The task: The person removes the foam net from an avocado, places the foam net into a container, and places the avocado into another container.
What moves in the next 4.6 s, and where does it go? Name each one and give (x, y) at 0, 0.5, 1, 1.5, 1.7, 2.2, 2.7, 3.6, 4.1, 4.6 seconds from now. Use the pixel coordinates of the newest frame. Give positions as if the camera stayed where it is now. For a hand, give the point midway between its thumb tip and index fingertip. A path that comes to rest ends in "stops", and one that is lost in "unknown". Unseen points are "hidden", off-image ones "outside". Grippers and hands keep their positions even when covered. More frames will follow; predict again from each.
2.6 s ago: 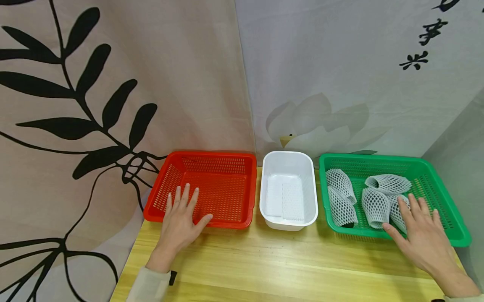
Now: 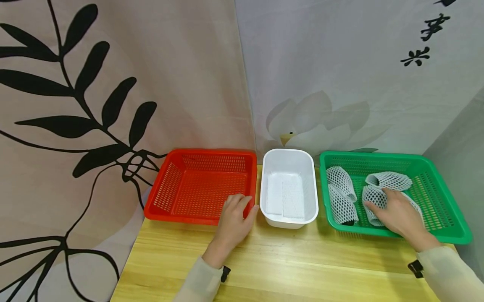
white foam net: (373, 200) (373, 200) (370, 198) (368, 196) (369, 195) (374, 190) (374, 189) (361, 197) (351, 208) (338, 220)
dark green avocado: (374, 199) (374, 199) (370, 197) (369, 196) (370, 195) (376, 192) (376, 191) (365, 200) (354, 211) (342, 224)
left hand: (250, 202) (258, 207) stops
right hand: (370, 195) (371, 196) (368, 202) (369, 199) (370, 199) (372, 192) (371, 189) (358, 198) (346, 208) (333, 220)

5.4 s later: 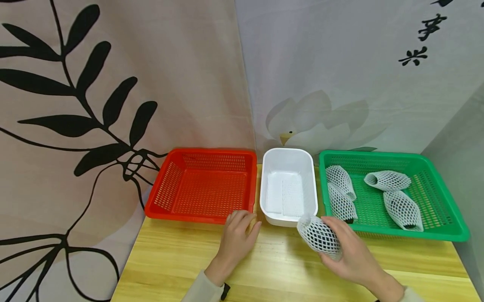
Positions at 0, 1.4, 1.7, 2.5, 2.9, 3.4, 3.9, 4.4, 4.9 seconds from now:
white foam net: (318, 235) (293, 255) (293, 255) (299, 256) (301, 257) (304, 257) stops
dark green avocado: (323, 238) (297, 255) (297, 255) (299, 257) (299, 257) (298, 256) stops
left hand: (255, 220) (265, 246) (266, 247) (274, 253) (278, 253) (283, 253) (287, 256) (290, 257) (292, 258)
right hand: (315, 234) (291, 254) (291, 254) (299, 257) (300, 257) (302, 257) (304, 257) (306, 259) (306, 261)

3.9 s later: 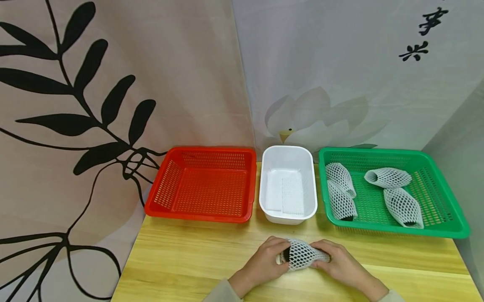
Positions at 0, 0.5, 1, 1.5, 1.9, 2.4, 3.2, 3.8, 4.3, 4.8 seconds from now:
white foam net: (305, 254) (305, 255) (305, 255) (306, 255) (309, 254) (310, 251) (311, 246) (312, 236) (312, 224) (310, 208)
dark green avocado: (296, 254) (295, 255) (295, 256) (292, 254) (288, 251) (284, 248) (271, 240) (256, 227) (242, 215) (228, 204)
left hand: (286, 253) (290, 254) (291, 256) (289, 254) (284, 252) (279, 250) (264, 242) (249, 230) (235, 217) (224, 208)
right hand: (303, 255) (305, 257) (306, 258) (309, 258) (312, 258) (315, 256) (319, 252) (322, 243) (322, 233) (318, 218)

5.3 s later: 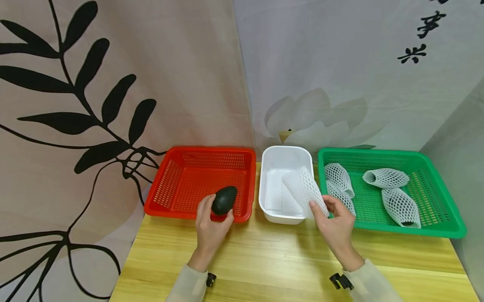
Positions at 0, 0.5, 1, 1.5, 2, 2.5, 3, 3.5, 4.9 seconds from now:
white foam net: (305, 192) (300, 180) (295, 175) (290, 182) (286, 193) stops
dark green avocado: (224, 200) (222, 199) (218, 198) (217, 198) (218, 200) (236, 191) stops
left hand: (220, 203) (218, 201) (215, 200) (214, 199) (216, 200) (217, 201) (216, 202) (220, 202) (245, 216)
right hand: (312, 202) (303, 188) (298, 183) (296, 183) (293, 185) (298, 186) (322, 189) (334, 190) (339, 197)

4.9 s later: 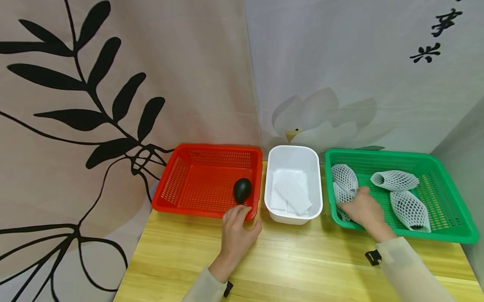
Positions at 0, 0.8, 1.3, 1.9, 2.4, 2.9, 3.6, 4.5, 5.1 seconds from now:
white foam net: (343, 198) (350, 197) (353, 198) (349, 208) (336, 225) (320, 243) (307, 248) (308, 249) (313, 252)
dark green avocado: (344, 203) (355, 201) (360, 205) (358, 217) (346, 232) (330, 247) (314, 250) stops
left hand: (251, 215) (257, 219) (261, 222) (271, 231) (276, 237) (279, 241) (282, 247) (285, 248) (290, 248)
right hand: (346, 198) (349, 200) (353, 204) (351, 214) (340, 232) (324, 246) (309, 250) (308, 252) (318, 253)

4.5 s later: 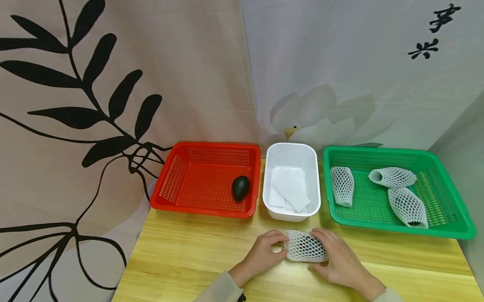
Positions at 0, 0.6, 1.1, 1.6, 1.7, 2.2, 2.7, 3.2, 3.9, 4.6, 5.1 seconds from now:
white foam net: (306, 247) (310, 249) (309, 251) (307, 251) (306, 251) (306, 253) (305, 252) (307, 250) (311, 246) (320, 241) (326, 238)
dark green avocado: (311, 247) (311, 249) (309, 250) (303, 251) (302, 250) (300, 251) (293, 251) (286, 248) (276, 243) (269, 237) (259, 228)
left hand: (284, 245) (288, 245) (291, 250) (290, 250) (290, 251) (290, 255) (290, 254) (284, 248) (273, 243) (265, 238) (254, 229)
right hand: (306, 249) (316, 250) (314, 250) (311, 253) (311, 254) (311, 255) (317, 255) (321, 254) (325, 252) (335, 251) (342, 247)

